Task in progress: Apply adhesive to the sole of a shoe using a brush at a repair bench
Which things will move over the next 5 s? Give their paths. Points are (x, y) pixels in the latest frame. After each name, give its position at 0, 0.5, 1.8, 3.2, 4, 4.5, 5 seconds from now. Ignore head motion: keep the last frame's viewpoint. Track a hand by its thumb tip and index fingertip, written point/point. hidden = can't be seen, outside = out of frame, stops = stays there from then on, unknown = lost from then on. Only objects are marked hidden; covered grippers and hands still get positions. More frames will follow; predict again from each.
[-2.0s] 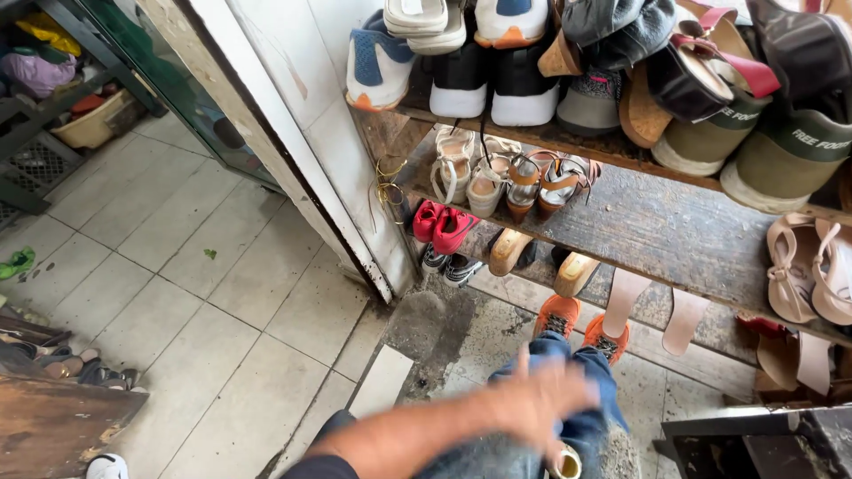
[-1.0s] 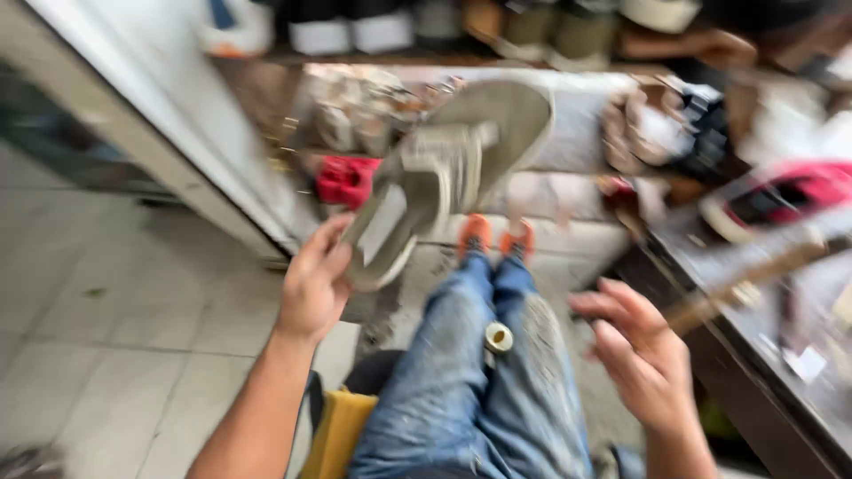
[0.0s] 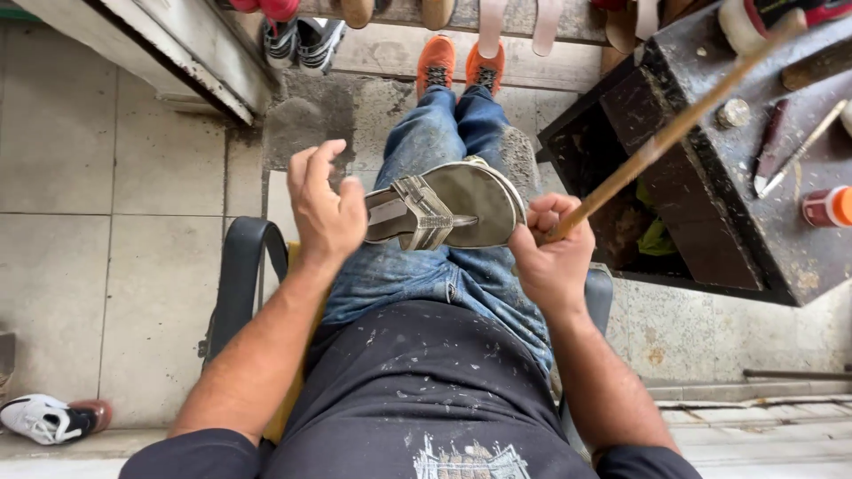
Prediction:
olive-grey thong sandal: (433, 210) (419, 216) (400, 221) (385, 222) stops
long wooden-handled brush: (655, 146) (583, 171) (635, 234) (549, 221) (498, 259) (486, 260) (517, 204)
left hand: (356, 184)/(353, 153) (418, 233)/(421, 184) (403, 226)/(373, 201) (397, 226)/(356, 183) (398, 229)/(355, 186) stops
right hand: (519, 227)/(535, 203) (479, 243)/(503, 218) (534, 192)/(530, 191) (464, 200)/(459, 195) (436, 190)/(435, 196) (421, 195)/(418, 203) (428, 177)/(436, 176)

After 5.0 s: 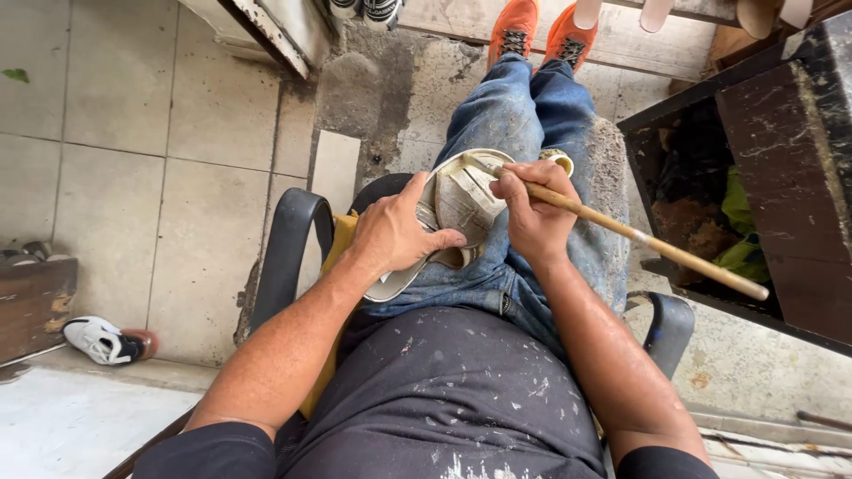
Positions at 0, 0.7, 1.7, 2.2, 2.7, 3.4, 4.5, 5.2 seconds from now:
long wooden-handled brush: (612, 224) (679, 175) (653, 225) (765, 203) (644, 168) (649, 200) (634, 144) (615, 178)
right hand: (509, 174)/(517, 175) (540, 184)/(539, 183) (526, 205)/(527, 213) (650, 175)/(654, 187) (572, 175)/(568, 168) (562, 198)/(551, 197) (497, 169)/(509, 164) (475, 222)/(480, 225)

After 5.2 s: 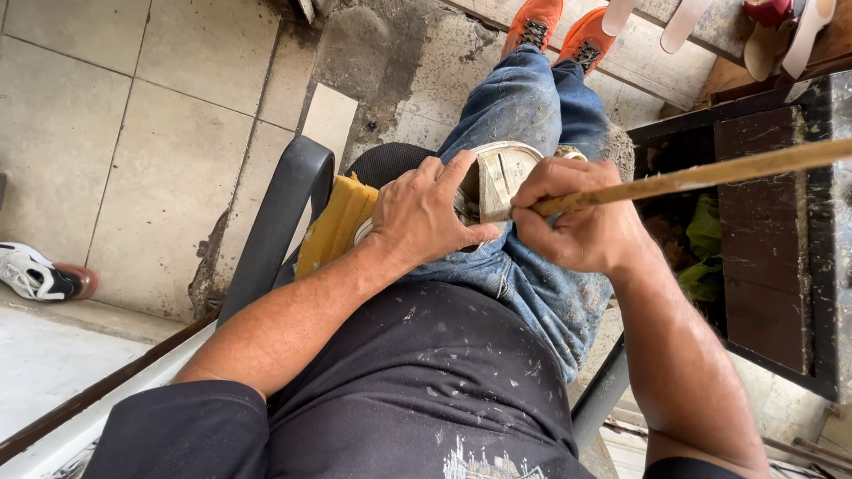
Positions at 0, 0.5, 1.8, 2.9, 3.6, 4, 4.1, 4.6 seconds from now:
olive-grey thong sandal: (471, 194) (470, 193) (475, 197) (474, 194) (447, 179) (464, 168) (476, 177) (508, 166)
long wooden-handled brush: (672, 181) (606, 255) (626, 124) (688, 120) (614, 183) (734, 210) (745, 235) (762, 313)
left hand: (496, 227)/(468, 152) (489, 220)/(460, 146) (483, 220)/(466, 148) (477, 219)/(464, 147) (446, 218)/(426, 146) (462, 226)/(426, 132) (472, 243)/(437, 143) (503, 247)/(454, 135)
right hand: (516, 204)/(522, 207) (508, 182)/(519, 184) (542, 179)/(545, 171) (568, 152)/(580, 150) (578, 172)/(580, 162) (704, 199)/(703, 196) (729, 226)/(720, 220) (651, 262)/(671, 285)

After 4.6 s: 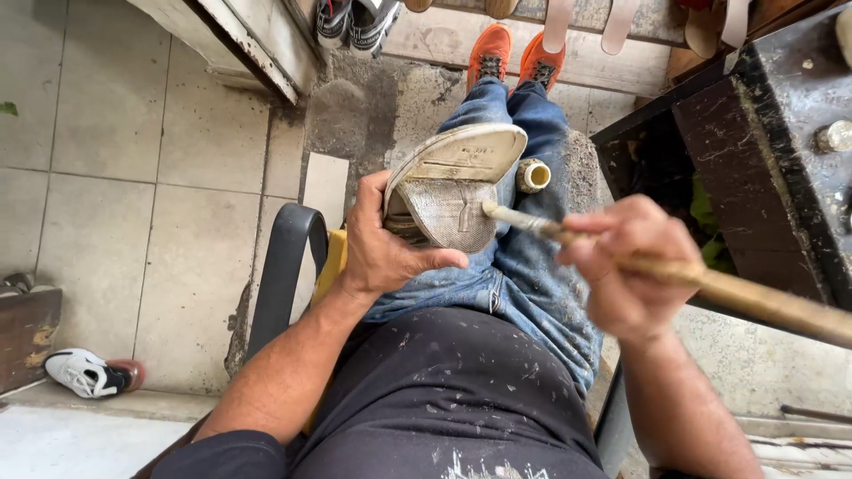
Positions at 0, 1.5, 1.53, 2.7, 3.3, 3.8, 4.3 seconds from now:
olive-grey thong sandal: (446, 193) (409, 180) (409, 185) (449, 223) (438, 240) (419, 238) (417, 239)
long wooden-handled brush: (679, 274) (681, 181) (660, 185) (638, 231) (633, 246) (631, 268) (622, 258)
left hand: (457, 263)/(396, 177) (425, 244)/(362, 172) (426, 244)/(363, 172) (451, 282)/(438, 194) (456, 262)/(450, 198) (460, 263)/(455, 216) (434, 262)/(431, 223)
right hand: (578, 249)/(599, 266) (607, 172)/(614, 177) (610, 175)/(616, 182) (553, 234)/(567, 234) (532, 236)/(546, 240) (533, 240)/(546, 246) (503, 240)/(513, 246)

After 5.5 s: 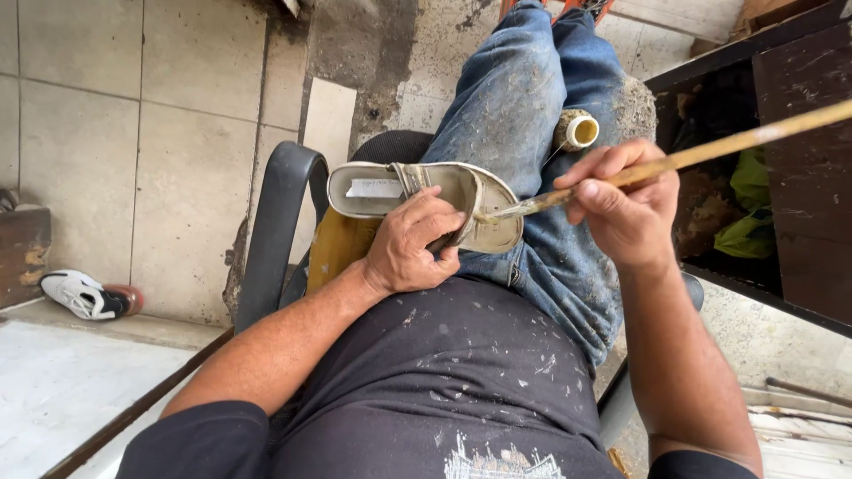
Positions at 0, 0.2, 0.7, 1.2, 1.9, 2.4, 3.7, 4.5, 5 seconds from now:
olive-grey thong sandal: (426, 197) (427, 196) (426, 197) (428, 197) (438, 193) (440, 194) (440, 201) (431, 218) (430, 211)
long wooden-handled brush: (672, 161) (677, 125) (678, 210) (680, 297) (670, 250) (695, 233) (700, 244) (668, 182) (650, 211)
left hand: (451, 240)/(467, 220) (452, 242)/(467, 227) (455, 226)/(475, 193) (485, 129)/(492, 134) (498, 125)/(482, 112) (496, 124)/(480, 113) (470, 152)/(455, 148) (467, 239)/(447, 232) (454, 186)/(440, 171)
right hand: (582, 173)/(609, 169) (576, 140)/(602, 136) (583, 201)/(619, 201) (545, 241)/(583, 253) (511, 219)/(540, 227) (544, 192)/(573, 221) (568, 202)/(596, 217) (533, 178)/(557, 179) (530, 235)/(556, 226)

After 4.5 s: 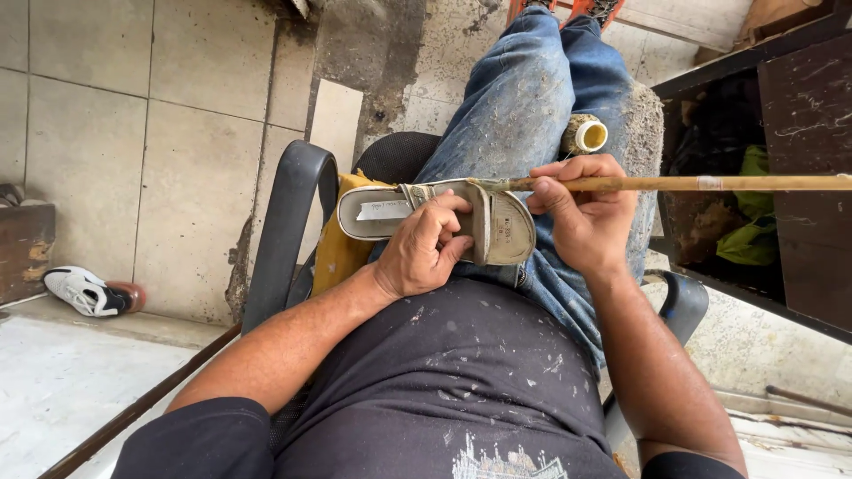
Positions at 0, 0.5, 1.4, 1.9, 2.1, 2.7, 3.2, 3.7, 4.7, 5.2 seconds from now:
olive-grey thong sandal: (437, 217) (435, 210) (430, 208) (440, 207) (440, 210) (440, 209) (439, 212) (478, 205) (545, 231) (515, 204)
long wooden-handled brush: (672, 184) (655, 211) (583, 343) (681, 217) (672, 235) (664, 250) (754, 295) (668, 157) (713, 130) (635, 179)
left hand: (473, 238)/(452, 231) (460, 186)/(446, 171) (462, 189)/(446, 178) (458, 184)/(439, 174) (454, 183)/(435, 173) (456, 185)/(438, 176) (473, 198)/(452, 183) (531, 216)/(510, 168) (592, 123)/(607, 64) (531, 112)/(510, 42)
right hand: (539, 179)/(563, 180) (536, 234)/(562, 225) (516, 238)/(510, 254) (552, 213)/(573, 220) (547, 222)/(564, 236) (525, 211)/(541, 223) (636, 292)/(654, 281) (545, 212)/(558, 187) (606, 149)/(641, 68) (553, 280)/(560, 174)

